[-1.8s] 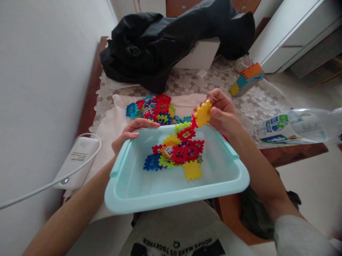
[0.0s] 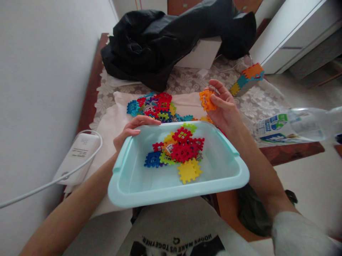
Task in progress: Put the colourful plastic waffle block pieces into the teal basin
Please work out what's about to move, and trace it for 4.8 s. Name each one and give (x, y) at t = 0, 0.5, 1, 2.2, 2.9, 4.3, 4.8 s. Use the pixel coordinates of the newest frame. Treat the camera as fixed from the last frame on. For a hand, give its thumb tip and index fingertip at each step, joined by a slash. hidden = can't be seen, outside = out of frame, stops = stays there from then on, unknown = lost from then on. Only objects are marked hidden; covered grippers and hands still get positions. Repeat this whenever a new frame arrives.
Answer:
orange waffle pieces: (207, 100) (171, 174) stops
turquoise waffle pieces: (187, 118) (187, 118) (187, 116) (194, 114) (192, 113) (203, 171) (203, 170)
bunch of red, yellow, orange and grey waffle pieces: hidden hidden hidden hidden hidden (202, 120) (201, 108)
right hand: (205, 101)/(203, 90) (187, 115)/(181, 111) (186, 126)/(179, 113) (187, 121)/(185, 111) (193, 117)/(186, 110) (203, 129)/(200, 126) (196, 107)/(199, 102)

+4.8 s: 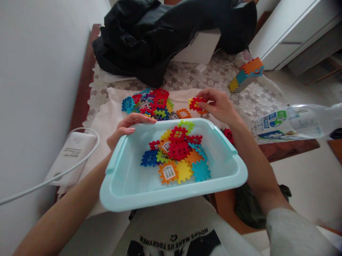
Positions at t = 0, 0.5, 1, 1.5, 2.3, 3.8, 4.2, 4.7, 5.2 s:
bunch of red, yellow, orange and grey waffle pieces: (199, 105) (197, 144) (189, 150) (186, 150) stops
right hand: (194, 104)/(197, 99) (226, 143)/(206, 132) (202, 129)/(195, 127) (211, 141)/(203, 133) (206, 128)/(200, 121) (218, 132)/(219, 129) (218, 133)/(216, 129) (218, 134)/(216, 128) (201, 131)/(197, 130)

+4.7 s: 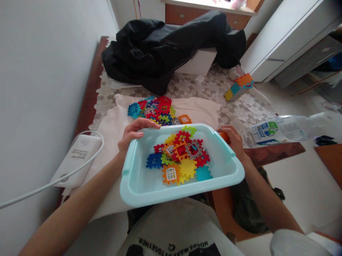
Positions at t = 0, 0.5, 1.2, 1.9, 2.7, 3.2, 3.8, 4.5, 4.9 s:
bunch of grey, orange and red waffle pieces: hidden hidden (178, 118) (183, 118) (189, 115) (180, 143) (156, 169) stops
right hand: (216, 138)/(215, 133) (201, 135)/(197, 134) (179, 123)/(172, 117) (177, 124)/(176, 117) (188, 108)/(187, 112) (206, 146)/(188, 141) (177, 121)/(173, 110) (175, 122)/(170, 113) (175, 125)/(170, 117)

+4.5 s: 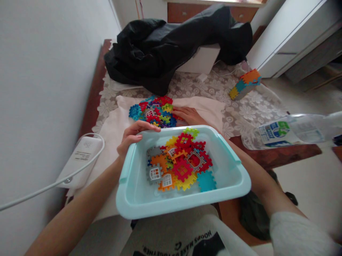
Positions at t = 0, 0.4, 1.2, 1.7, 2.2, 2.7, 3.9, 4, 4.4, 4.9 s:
bunch of blue, red and orange waffle pieces: hidden (182, 120) (182, 117) (183, 118) (187, 117) (191, 115) (189, 119) (190, 119) (188, 120) (186, 120)
right hand: (177, 123)/(172, 113) (177, 126)/(172, 118) (182, 121)/(174, 114) (177, 123)/(178, 117) (180, 120)/(184, 117) (183, 111)/(188, 113) (182, 124)/(185, 121) (182, 122)/(186, 120) (184, 127)/(182, 122) (182, 126)/(180, 118)

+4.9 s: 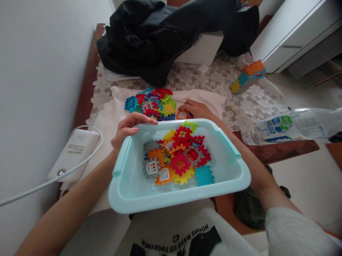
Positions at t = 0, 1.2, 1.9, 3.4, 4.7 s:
bunch of blue, red and orange waffle pieces: (184, 114) (191, 108) (196, 108) (208, 109) (176, 153)
right hand: (180, 120)/(179, 112) (183, 109)/(185, 110) (188, 106)/(196, 112) (201, 88)/(207, 106) (159, 118)/(157, 108)

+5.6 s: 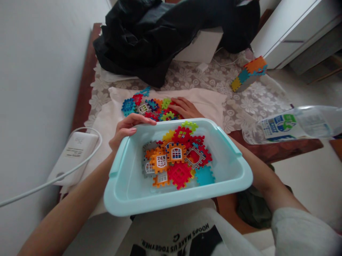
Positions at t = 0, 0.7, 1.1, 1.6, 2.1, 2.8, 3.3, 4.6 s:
bunch of purple, red and blue waffle pieces: (172, 111) (181, 114) (180, 115) (177, 115) (182, 113) (177, 114) (182, 111) (198, 139)
right hand: (174, 120)/(167, 108) (178, 116)/(173, 111) (178, 122)/(170, 113) (177, 121)/(168, 114) (178, 112)/(174, 110) (177, 121)/(170, 110) (177, 117)/(174, 103) (257, 94)/(198, 98)

